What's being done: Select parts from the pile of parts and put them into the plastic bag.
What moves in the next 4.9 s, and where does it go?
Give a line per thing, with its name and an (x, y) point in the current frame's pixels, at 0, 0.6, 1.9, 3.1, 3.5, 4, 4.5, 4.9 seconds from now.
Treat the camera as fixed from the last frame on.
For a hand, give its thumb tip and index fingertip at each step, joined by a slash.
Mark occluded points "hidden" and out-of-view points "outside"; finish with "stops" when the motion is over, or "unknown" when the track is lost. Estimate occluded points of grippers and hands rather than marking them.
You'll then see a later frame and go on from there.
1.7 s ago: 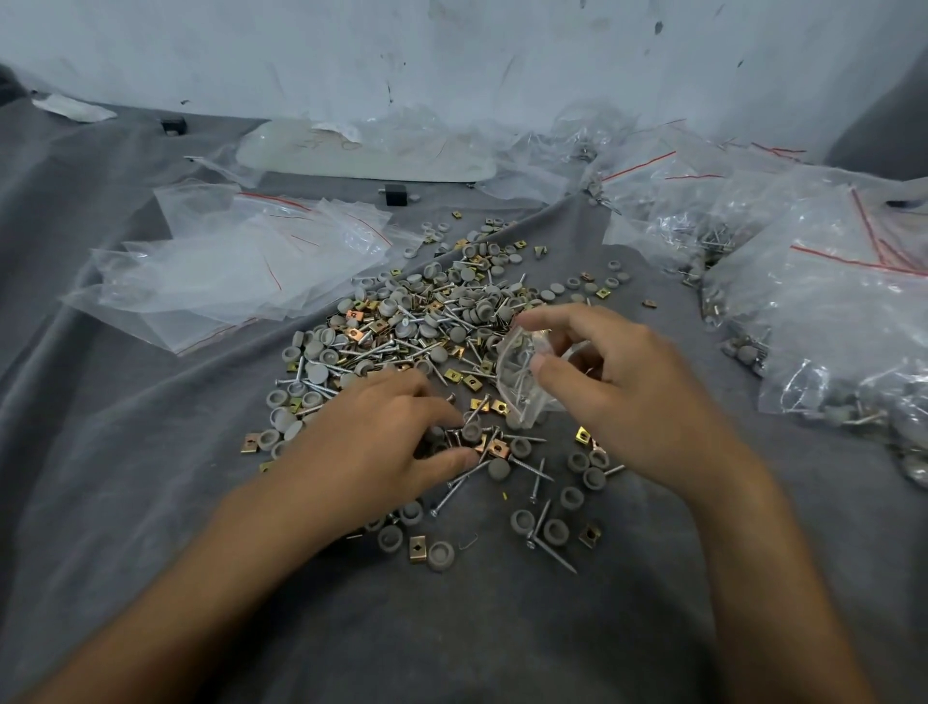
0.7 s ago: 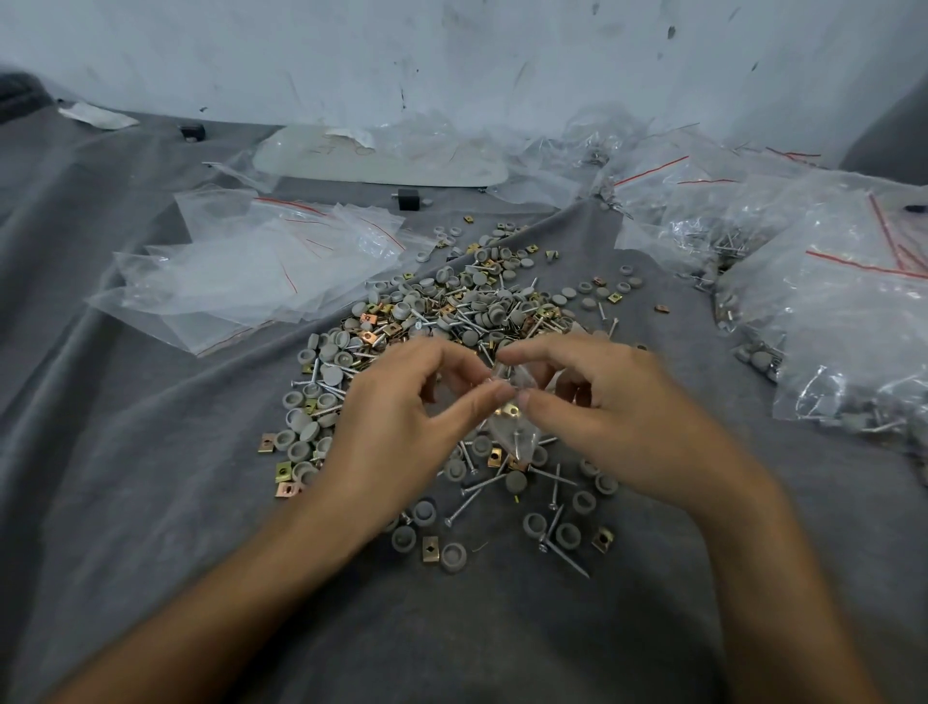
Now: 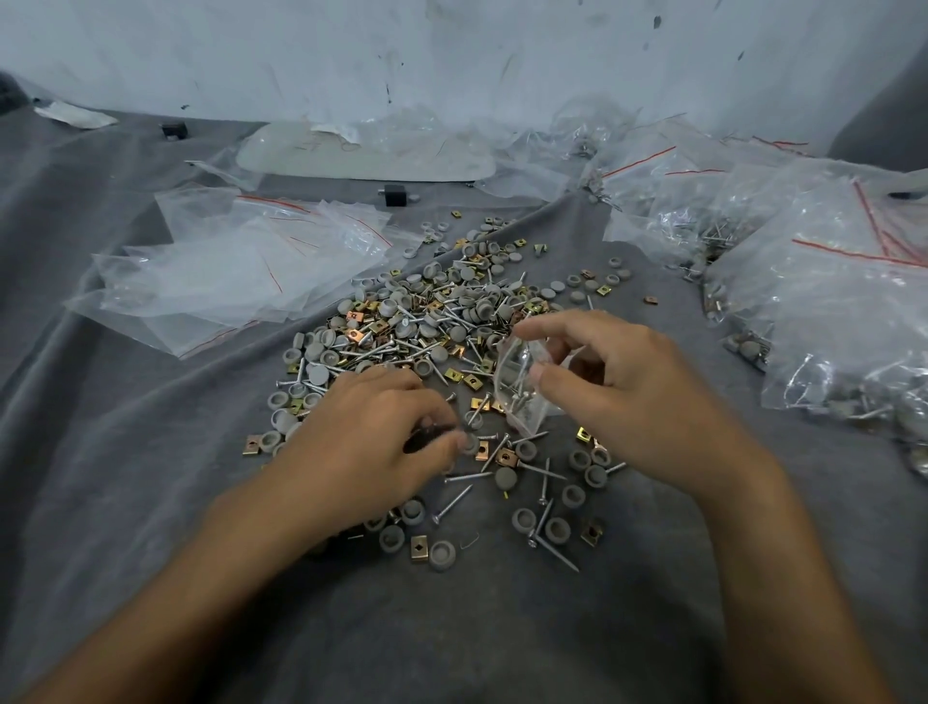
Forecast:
clear zip bag with red seal line: (522, 385) (511, 406) (524, 406) (552, 401) (671, 371) (681, 357) (655, 368) (645, 371)
left hand: (474, 433)/(461, 424) (479, 388)/(502, 371) (510, 409)/(517, 361) (570, 294)/(573, 330) (516, 300)/(521, 316) (482, 393)/(472, 401) (478, 360)/(460, 358) (473, 372)/(460, 364)
right hand: (533, 366)/(512, 334) (517, 384)/(492, 353) (518, 377)/(491, 351) (660, 402)/(639, 373) (791, 284)/(764, 253) (771, 283)/(758, 218) (708, 327)/(704, 259) (692, 333)/(684, 266)

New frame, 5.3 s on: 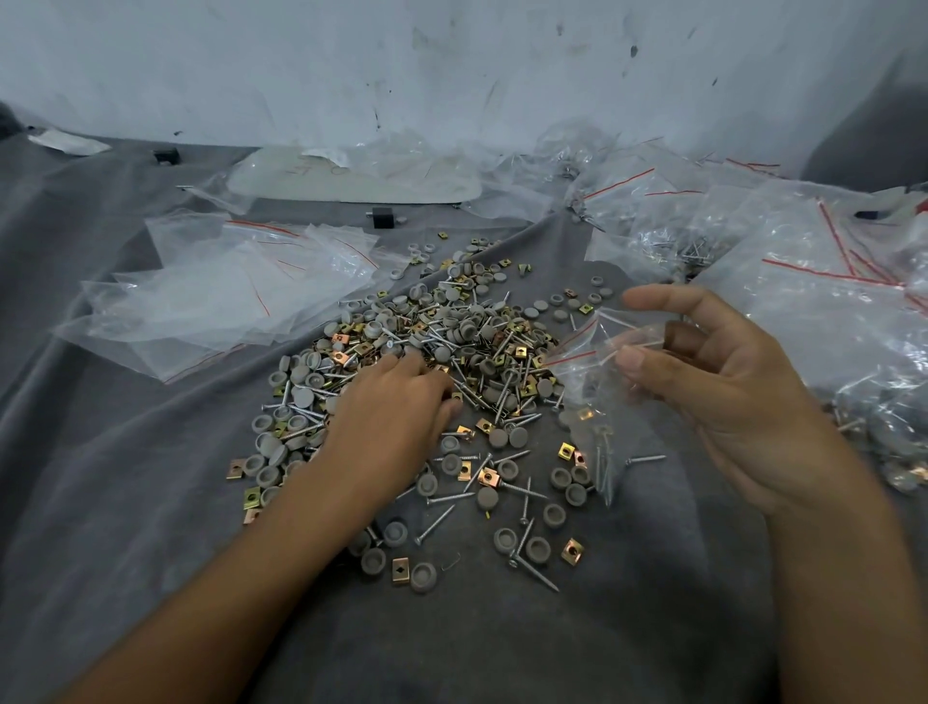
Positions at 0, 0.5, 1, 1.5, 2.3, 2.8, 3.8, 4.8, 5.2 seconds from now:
clear zip bag with red seal line: (602, 399) (583, 409) (569, 421) (562, 423) (555, 400) (563, 397) stops
left hand: (463, 392)/(453, 375) (450, 389)/(436, 389) (535, 375)/(528, 366) (531, 348)/(535, 340) (466, 343)/(473, 365) (489, 425)/(501, 396) (482, 337)/(476, 337) (484, 468)/(488, 457) (476, 467)/(472, 449)
right hand: (640, 351)/(626, 290) (588, 385)/(586, 317) (552, 404)/(550, 332) (546, 410)/(545, 337) (569, 378)/(554, 320) (578, 371)/(568, 315) (564, 391)/(545, 329) (575, 376)/(564, 325) (574, 378)/(564, 325)

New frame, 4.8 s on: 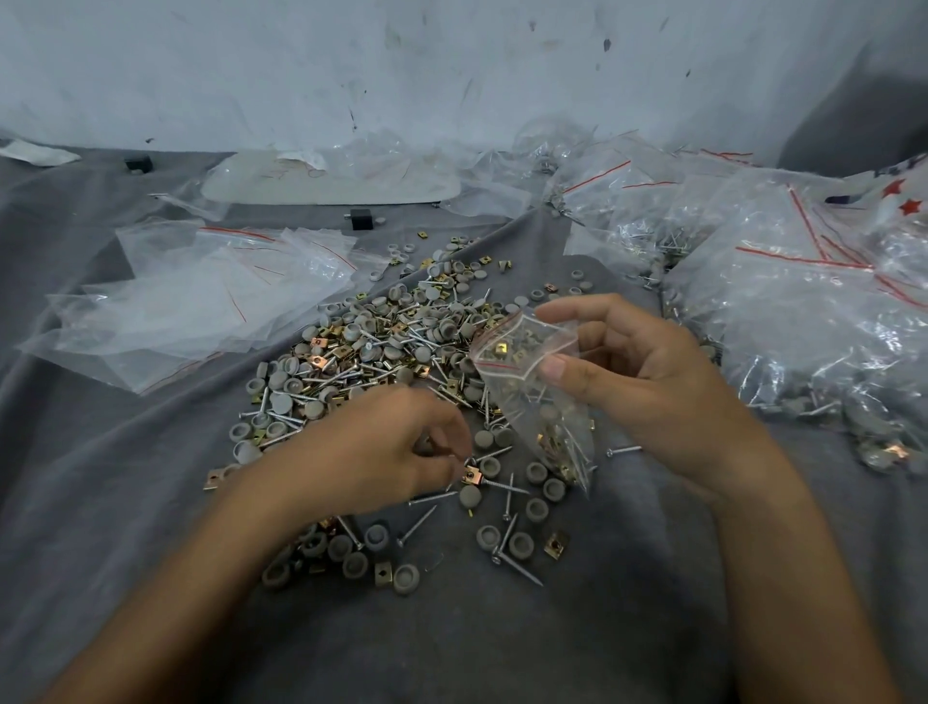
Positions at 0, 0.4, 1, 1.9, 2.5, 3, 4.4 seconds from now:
clear zip bag with red seal line: (536, 395) (537, 398) (528, 406) (538, 396) (536, 397) (526, 402) (521, 410)
left hand: (465, 467)/(469, 455) (458, 466)/(454, 448) (443, 332)/(434, 321) (479, 472)/(482, 458) (469, 411)/(467, 396) (449, 349)/(465, 328) (471, 331)/(464, 333)
right hand: (548, 370)/(536, 320) (547, 372)/(537, 320) (525, 393)/(511, 334) (547, 370)/(533, 319) (546, 375)/(533, 322) (529, 385)/(514, 331) (510, 394)/(497, 341)

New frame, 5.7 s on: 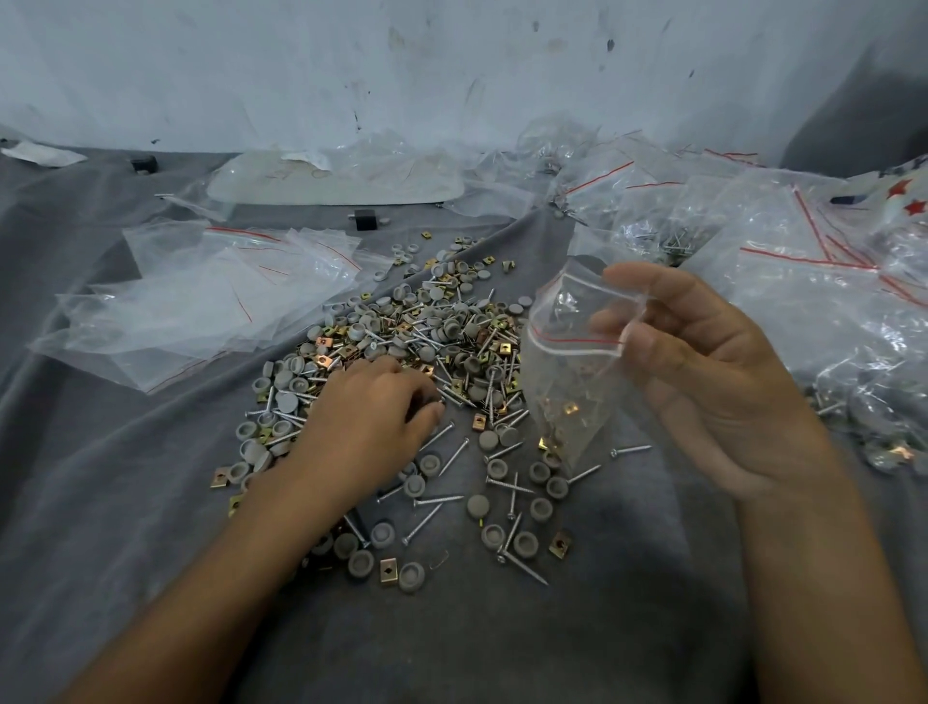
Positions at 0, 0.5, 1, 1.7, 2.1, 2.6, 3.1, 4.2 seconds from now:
clear zip bag with red seal line: (573, 370) (647, 351) (706, 335) (627, 345) (621, 348) (601, 350) (576, 366) (546, 378)
left hand: (444, 398)/(439, 389) (439, 396)/(447, 389) (444, 401)/(440, 399) (473, 348)/(460, 317) (403, 338)/(414, 336) (475, 414)/(459, 373) (448, 404)/(449, 387) (485, 272)/(482, 265)

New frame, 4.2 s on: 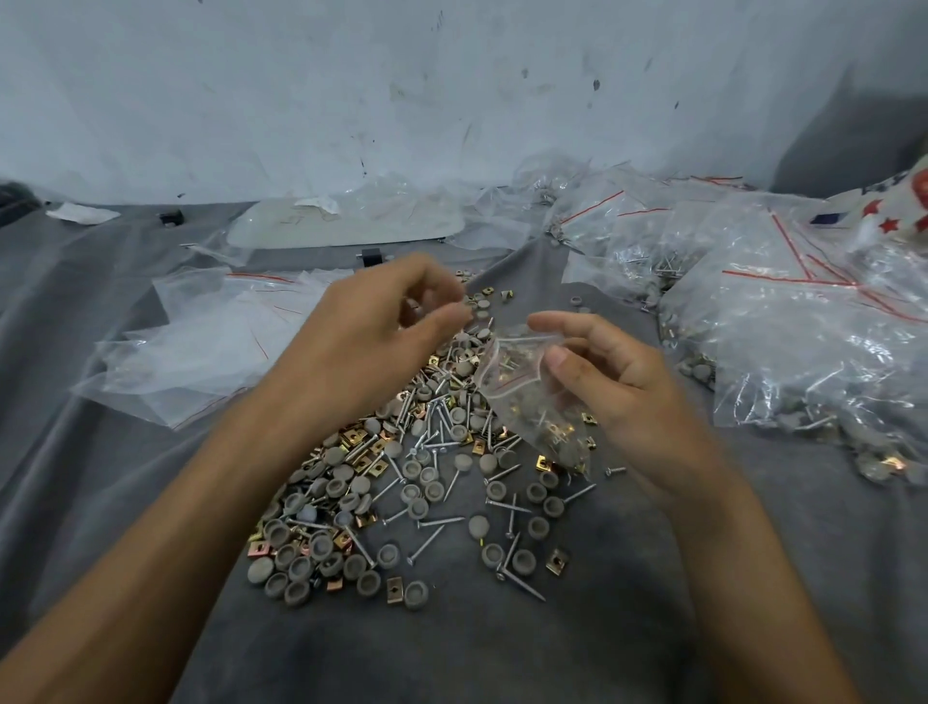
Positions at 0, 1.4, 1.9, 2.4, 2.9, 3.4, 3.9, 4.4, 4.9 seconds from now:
clear zip bag with red seal line: (534, 404) (521, 407) stops
left hand: (472, 310)/(470, 304) (484, 364)/(489, 353) (493, 364)/(503, 348) (443, 348)/(456, 348) (457, 414)/(452, 404) (467, 448)/(469, 435) (477, 346)/(480, 292) (399, 397)/(386, 398) (402, 350)/(406, 361)
right hand: (545, 352)/(530, 322) (527, 365)/(508, 335) (526, 364)/(505, 334) (532, 364)/(510, 334) (532, 361)/(511, 331) (534, 363)/(511, 336) (533, 367)/(506, 333) (539, 360)/(515, 329) (541, 361)/(517, 329)

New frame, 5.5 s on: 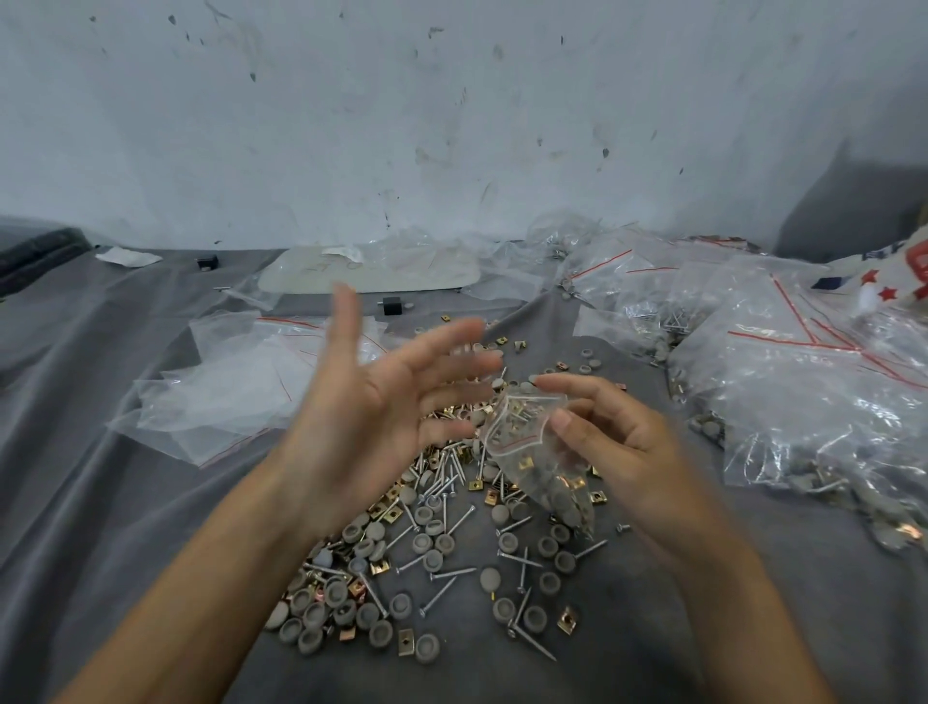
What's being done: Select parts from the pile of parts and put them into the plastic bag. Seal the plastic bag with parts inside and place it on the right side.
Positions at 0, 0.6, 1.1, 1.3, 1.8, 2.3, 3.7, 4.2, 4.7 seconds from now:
clear zip bag with red seal line: (536, 457) (490, 473) (429, 526) (417, 523) (401, 521) (409, 526) (733, 448) (769, 408) (769, 408)
left hand: (354, 289)/(488, 336) (426, 406)/(450, 350) (408, 469)/(410, 475) (390, 461)/(395, 467) (373, 449)/(377, 465) (377, 433)/(380, 447) (397, 424)/(429, 441) (252, 409)/(244, 495) (259, 422)/(253, 424)
right hand: (558, 419)/(535, 385) (513, 411)/(488, 371) (474, 452)/(453, 458) (439, 531)/(457, 545) (381, 460)/(393, 464) (400, 453)/(424, 463) (780, 410)/(798, 444) (560, 471)/(585, 397) (488, 502)/(484, 476)

